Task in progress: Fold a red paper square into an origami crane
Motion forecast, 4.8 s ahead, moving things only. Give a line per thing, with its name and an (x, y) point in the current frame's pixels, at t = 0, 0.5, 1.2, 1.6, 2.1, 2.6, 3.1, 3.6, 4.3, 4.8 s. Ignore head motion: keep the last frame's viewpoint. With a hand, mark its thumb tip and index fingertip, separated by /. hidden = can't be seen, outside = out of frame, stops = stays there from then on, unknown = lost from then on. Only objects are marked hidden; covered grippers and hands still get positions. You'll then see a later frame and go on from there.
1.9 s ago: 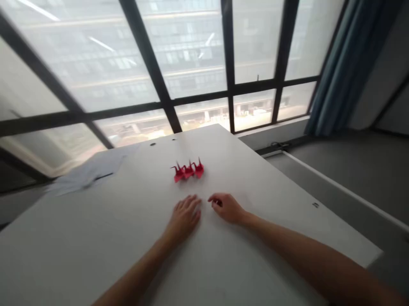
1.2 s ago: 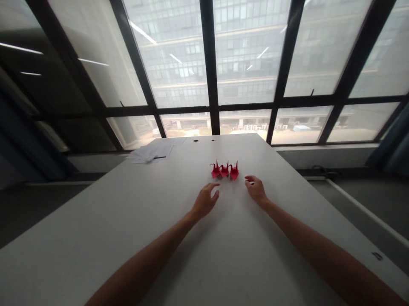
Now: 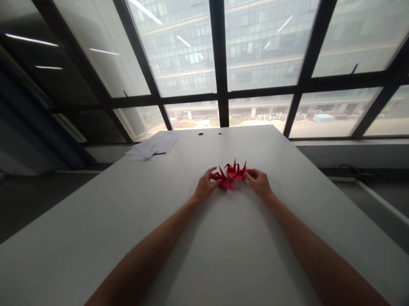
red origami paper crane: (226, 182) (220, 179) (227, 206) (229, 209) (235, 211) (229, 197) (222, 200) (221, 196) (236, 204) (238, 203)
left hand: (221, 180)/(218, 168) (217, 177)/(214, 168) (226, 205)/(230, 192) (228, 205)/(230, 196) (228, 205)/(226, 203) (221, 195)/(218, 195) (218, 193)/(216, 190) (214, 190)/(212, 188) (223, 196)/(224, 196) (222, 194)/(225, 197)
right hand: (245, 173)/(245, 171) (251, 169)/(251, 168) (238, 185)/(236, 180) (228, 201)/(225, 202) (235, 198)/(234, 201) (243, 193)/(243, 194) (231, 207)/(234, 204) (230, 212)/(228, 207) (235, 200)/(233, 201) (238, 197)/(237, 199)

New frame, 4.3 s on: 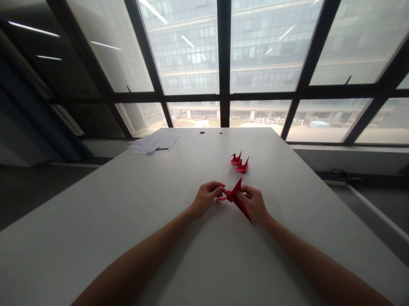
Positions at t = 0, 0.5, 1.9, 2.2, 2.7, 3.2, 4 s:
red origami paper crane: (235, 196) (238, 196) (239, 196) (243, 192) (235, 189) (235, 188) (232, 192)
left hand: (225, 188)/(225, 188) (224, 185)/(226, 189) (233, 196)/(229, 195) (237, 204)/(239, 206) (229, 191)/(228, 184) (231, 195)/(232, 191) (225, 187)/(227, 187)
right hand: (236, 191)/(234, 193) (238, 189)/(237, 191) (241, 185)/(240, 188) (246, 183)/(244, 186) (240, 187)/(239, 190) (239, 188)/(240, 195) (242, 187)/(243, 195)

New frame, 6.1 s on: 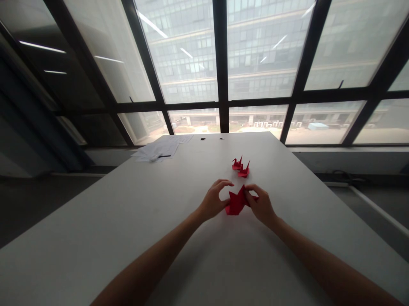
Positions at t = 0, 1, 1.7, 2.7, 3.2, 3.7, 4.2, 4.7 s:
red origami paper crane: (235, 202) (237, 198) (231, 196) (225, 194) (226, 196) (228, 198) (231, 200) (233, 198)
left hand: (233, 200)/(234, 187) (234, 198)/(233, 188) (231, 192)/(229, 187) (222, 188)/(218, 174) (230, 191)/(227, 198) (232, 195)/(231, 201) (231, 195)/(230, 198) (228, 189)/(227, 190)
right hand: (246, 192)/(243, 191) (243, 190)/(244, 184) (237, 199)/(238, 195) (239, 204)/(238, 207) (246, 192)/(241, 191) (240, 197)/(236, 196) (246, 193)/(243, 196) (252, 190)/(249, 193)

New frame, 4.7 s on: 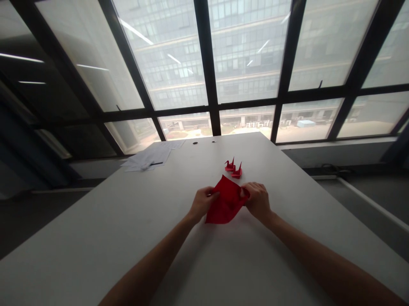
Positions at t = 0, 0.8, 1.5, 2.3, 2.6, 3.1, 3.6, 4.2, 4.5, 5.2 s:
red origami paper crane: (226, 201) (220, 207) (215, 207) (219, 220) (216, 220) (230, 206) (225, 196) (219, 238) (218, 233) (216, 232)
left hand: (220, 192)/(220, 193) (220, 192)/(219, 186) (209, 184)/(209, 185) (219, 196)/(215, 183) (218, 198)/(217, 197) (214, 188)/(215, 187) (200, 177)/(205, 180) (222, 238)/(230, 220) (226, 244)/(225, 215) (219, 220)/(218, 203)
right hand: (244, 191)/(242, 194) (239, 190)/(238, 191) (226, 209)/(226, 194) (228, 212)/(217, 216) (225, 221)/(217, 225) (244, 192)/(245, 181) (243, 180)/(246, 181) (245, 257)/(234, 269) (221, 230)/(219, 212) (223, 236)/(220, 213)

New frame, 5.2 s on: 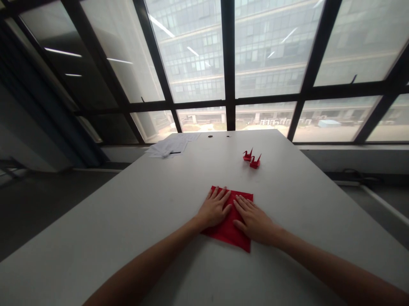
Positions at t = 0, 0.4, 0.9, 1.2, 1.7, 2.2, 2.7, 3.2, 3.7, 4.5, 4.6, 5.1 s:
red origami paper crane: (229, 217) (229, 216) (227, 213) (229, 212) (227, 214) (227, 215) (227, 214) (227, 213) (228, 214) (198, 228) stops
left hand: (232, 206)/(232, 192) (230, 206)/(230, 191) (229, 203)/(229, 190) (231, 204)/(230, 190) (224, 203)/(221, 190) (221, 184)/(228, 186) (212, 191)/(225, 195) (200, 211)/(209, 215) (221, 181)/(222, 179) (225, 169)/(225, 167) (233, 166)/(232, 163) (250, 167)/(248, 164)
right hand: (235, 220)/(234, 201) (245, 185)/(237, 190) (246, 198)/(237, 199) (253, 228)/(244, 239) (246, 190)/(239, 191) (245, 191)/(239, 192) (246, 191)/(238, 192) (246, 191)/(240, 192) (245, 190)/(238, 190) (260, 157)/(261, 158) (257, 157)/(258, 158) (252, 165)/(253, 167)

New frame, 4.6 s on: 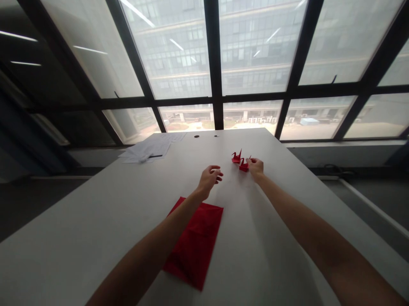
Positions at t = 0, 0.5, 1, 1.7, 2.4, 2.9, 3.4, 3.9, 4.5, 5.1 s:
red origami paper crane: (244, 167) (241, 175) (239, 180) (239, 182) (245, 182) (248, 181) (245, 180) (261, 175) (255, 180) (250, 180)
left hand: (220, 172)/(220, 168) (239, 172)/(237, 169) (231, 176)/(230, 177) (231, 177)/(228, 178) (232, 178)/(230, 178) (243, 184)/(239, 179) (241, 183)/(239, 183) (243, 188)/(241, 186) (244, 185)/(242, 180) (240, 185)/(245, 182)
right hand: (247, 159)/(248, 160) (241, 170)/(243, 172) (245, 175)/(245, 176) (245, 186)/(241, 175) (245, 179)/(244, 178) (252, 176)/(250, 175) (247, 178)/(246, 173) (260, 171)/(260, 173) (254, 174)/(252, 176) (248, 177)/(247, 180)

